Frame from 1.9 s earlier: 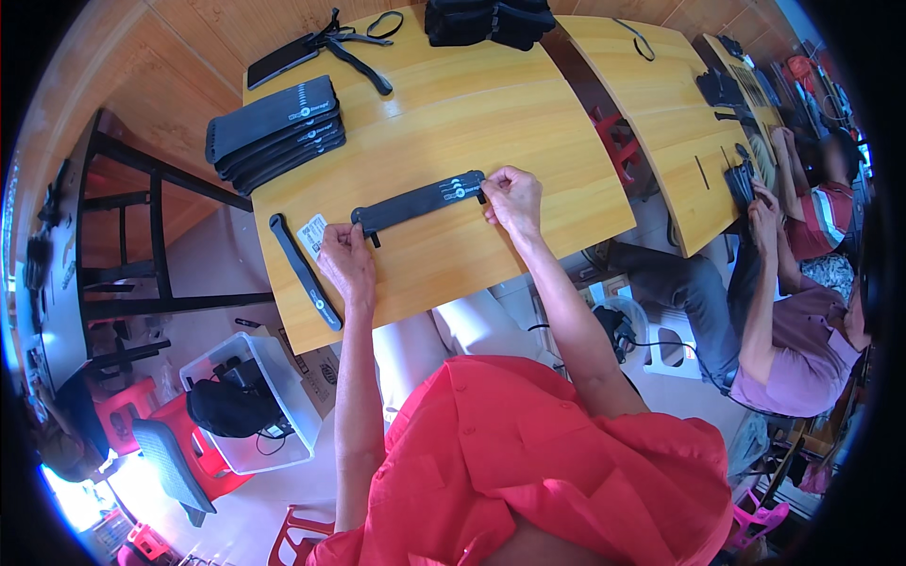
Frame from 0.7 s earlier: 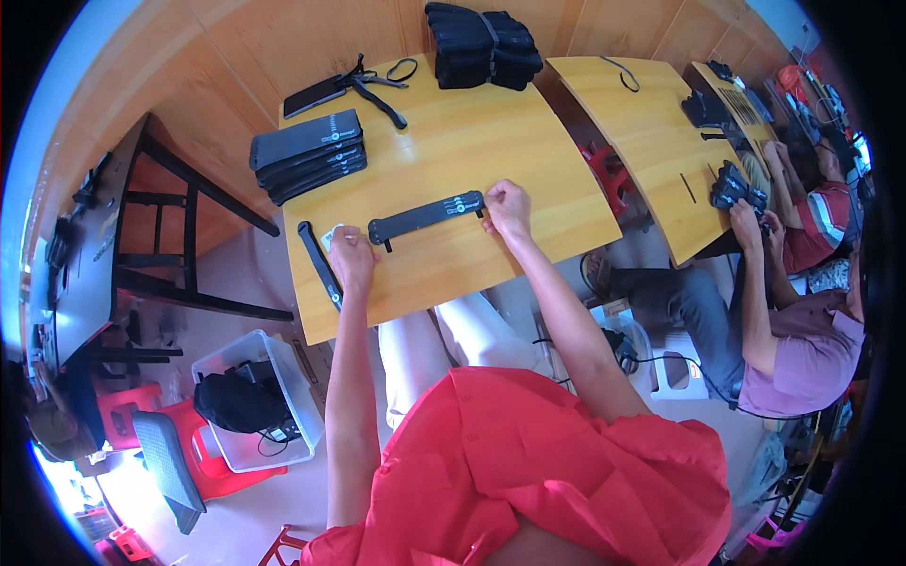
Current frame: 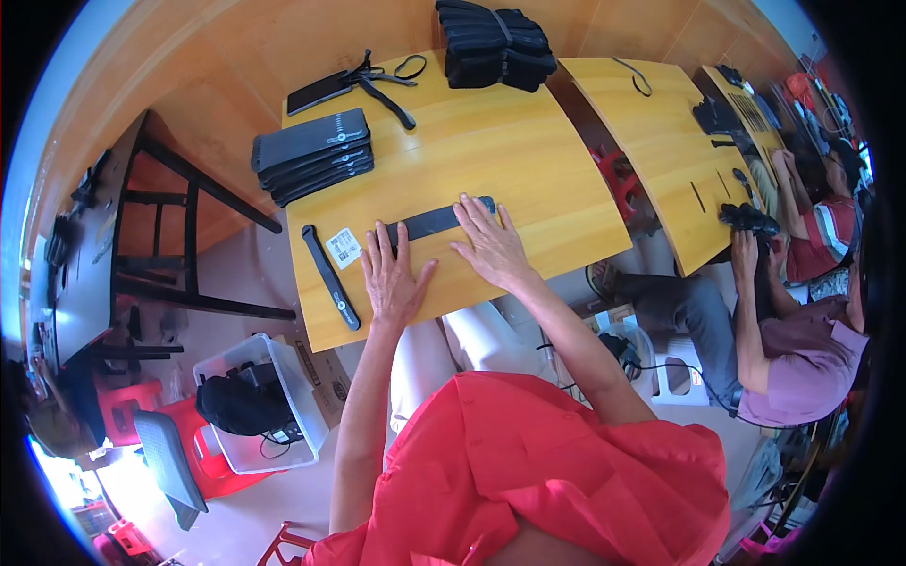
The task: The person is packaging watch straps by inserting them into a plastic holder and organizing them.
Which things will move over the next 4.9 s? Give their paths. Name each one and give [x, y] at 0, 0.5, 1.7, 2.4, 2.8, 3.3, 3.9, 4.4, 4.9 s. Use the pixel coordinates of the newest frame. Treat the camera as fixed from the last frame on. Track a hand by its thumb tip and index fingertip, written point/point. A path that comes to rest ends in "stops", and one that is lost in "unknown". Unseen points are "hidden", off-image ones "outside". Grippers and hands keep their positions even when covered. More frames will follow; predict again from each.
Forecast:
bunch of black straps: [328, 277] [328, 277] [369, 273] [371, 293] [375, 295] [372, 297] [370, 297] [365, 302] [364, 322]
left hand: [432, 261]/[399, 225] [396, 268]/[356, 246] [391, 319]/[409, 294] [421, 325]/[413, 299] [424, 324]/[419, 300] [426, 323]/[415, 300] [426, 322]/[415, 301] [420, 323]/[411, 302] [411, 347]/[381, 338]
right hand: [455, 245]/[462, 205] [495, 223]/[503, 194] [433, 348]/[425, 330] [448, 335]/[440, 325] [452, 335]/[443, 327] [453, 333]/[447, 328] [450, 334]/[444, 329] [446, 324]/[442, 323] [422, 337]/[422, 333]

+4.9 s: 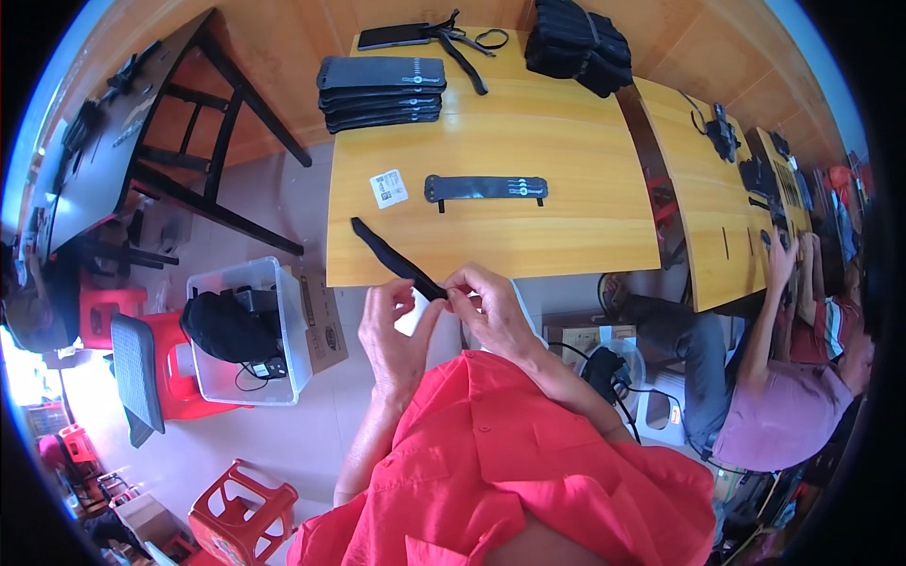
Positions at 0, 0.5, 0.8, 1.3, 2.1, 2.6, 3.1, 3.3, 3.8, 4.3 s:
bunch of black straps: [398, 263] [413, 250] [411, 248] [439, 225] [435, 245] [469, 257] [478, 282] [415, 303] [329, 221] [368, 239]
black strap with white logo: hidden hidden hidden hidden hidden hidden hidden [546, 261] [586, 240] [575, 239]
left hand: [439, 301]/[411, 285] [437, 304]/[423, 291] [432, 301]/[419, 290] [411, 296]/[413, 287] [423, 294]/[418, 311] [451, 301]/[447, 328] [462, 324]/[453, 353] [332, 314]/[328, 356] [314, 286]/[337, 295] [406, 265]/[428, 274]
right hand: [453, 293]/[454, 290] [446, 296]/[446, 294] [442, 296]/[442, 293] [428, 294]/[430, 289] [436, 298]/[432, 301] [459, 327]/[469, 312] [488, 320]/[492, 332] [621, 246]/[607, 237] [650, 251]/[647, 269] [596, 266]/[606, 271]

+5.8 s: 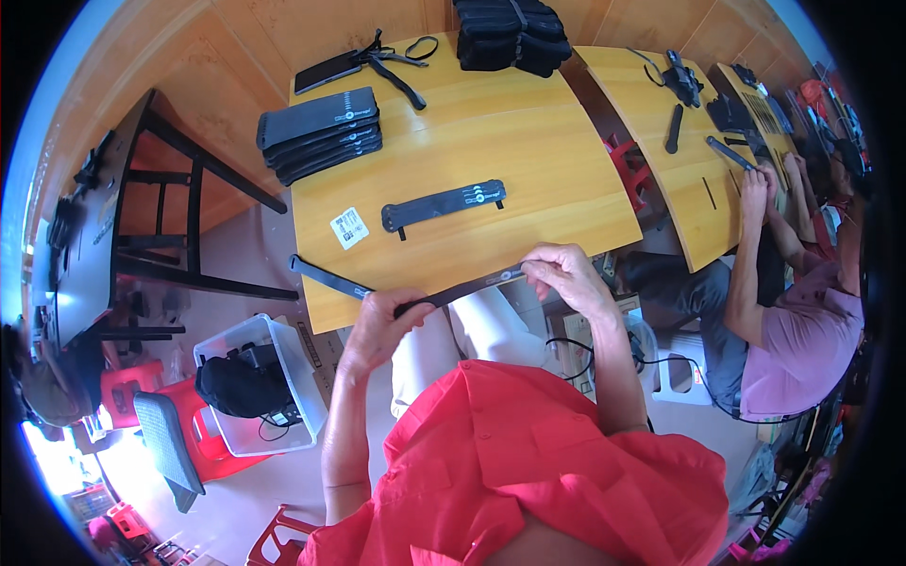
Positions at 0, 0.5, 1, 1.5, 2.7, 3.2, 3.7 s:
black strap with white logo: [464, 289] [446, 224] [446, 216] stops
left hand: [431, 310]/[428, 306] [392, 235]/[393, 242] [394, 228]/[391, 233] stops
right hand: [524, 267]/[518, 270] [504, 209]/[506, 212] [506, 200]/[506, 205] stops

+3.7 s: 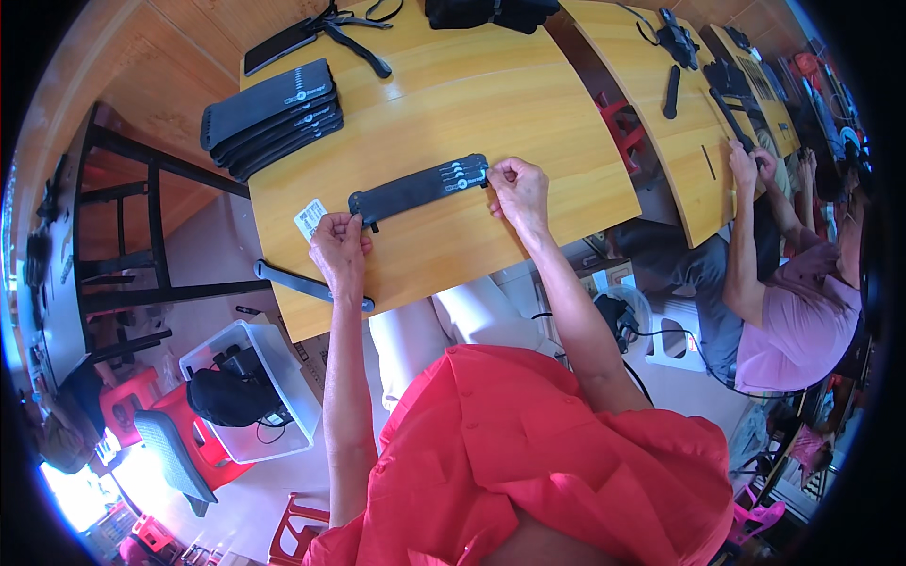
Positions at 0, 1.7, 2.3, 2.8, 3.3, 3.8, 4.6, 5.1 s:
left hand: [357, 214]/[354, 221] [357, 214]/[356, 221] [357, 214]/[355, 221] [356, 213]/[353, 222] [354, 215]/[350, 223] [342, 216]/[344, 216] [429, 239]/[378, 194] [439, 229]/[379, 188]
right hand: [493, 168]/[491, 178] [490, 166]/[492, 176] [491, 168]/[491, 176] [491, 168]/[491, 176] [491, 170]/[491, 175] [491, 167]/[489, 174] [435, 222]/[450, 171] [470, 198]/[486, 154]

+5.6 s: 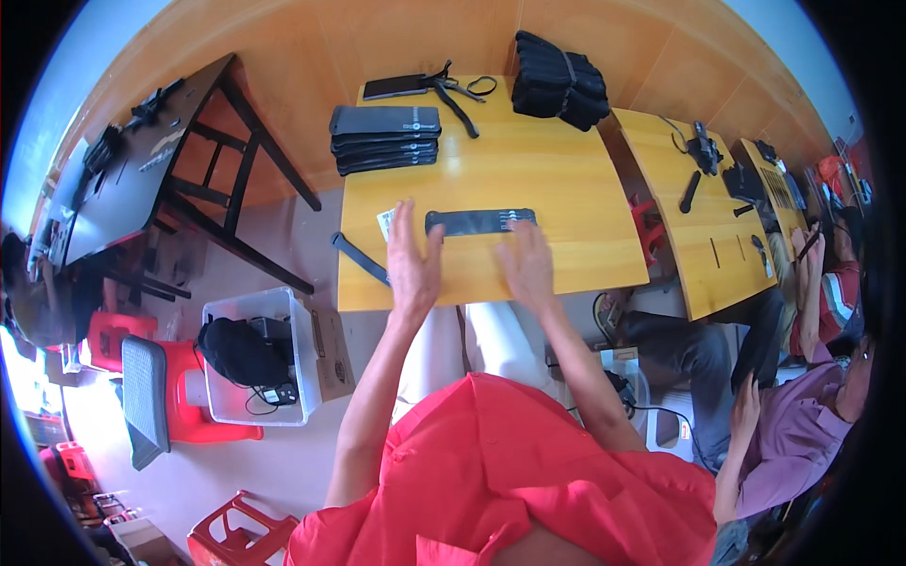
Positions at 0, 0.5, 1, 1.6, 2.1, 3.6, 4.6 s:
bunch of black straps: [364, 262] [378, 269] [396, 272] [414, 267] [420, 270] [414, 283] [447, 285]
left hand: [435, 233]/[403, 208] [384, 323]/[390, 317] [428, 296]/[440, 290] [442, 295]/[453, 289] [444, 300]/[456, 296] [437, 328]/[419, 313] [414, 326]/[417, 320]
right hand: [498, 253]/[512, 225] [409, 305]/[414, 292] [457, 321]/[453, 304] [476, 316]/[468, 304] [478, 317]/[470, 312] [444, 322]/[439, 319] [436, 327]/[437, 325]

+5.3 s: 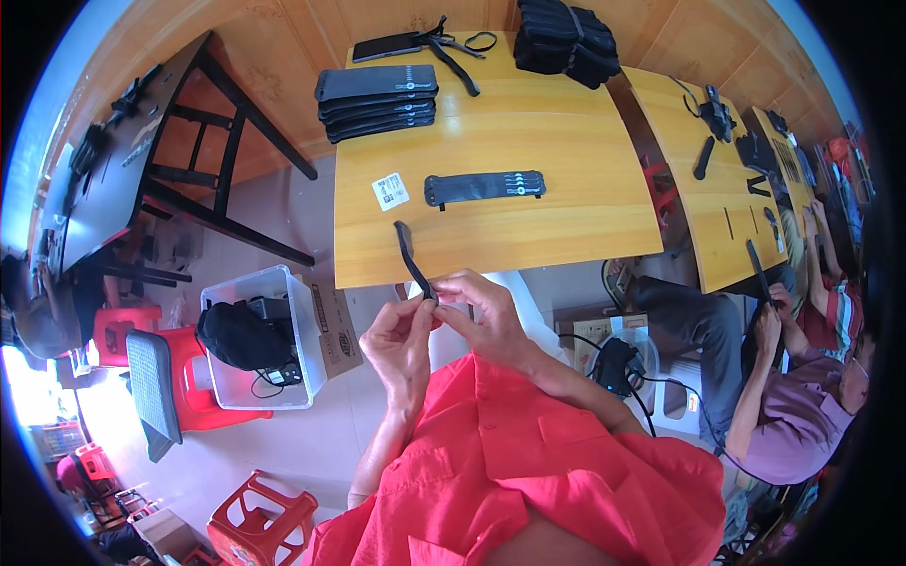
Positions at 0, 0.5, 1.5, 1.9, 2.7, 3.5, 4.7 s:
bunch of black straps: [411, 263] [403, 268] [400, 253] [401, 259] [326, 339] [377, 226] [380, 212]
black strap with white logo: hidden hidden hidden hidden [609, 160] [549, 252] [499, 259]
left hand: [427, 304]/[426, 300] [434, 300]/[432, 297] [432, 277]/[435, 298] [425, 290]/[429, 309] [260, 383]/[275, 411] [377, 273]/[396, 290] [446, 276]/[447, 283]
right hand: [438, 310]/[437, 286] [444, 304]/[435, 288] [442, 287]/[443, 288] [440, 287]/[441, 291] [655, 182]/[651, 180] [609, 238]/[598, 240] [561, 239]/[560, 241]

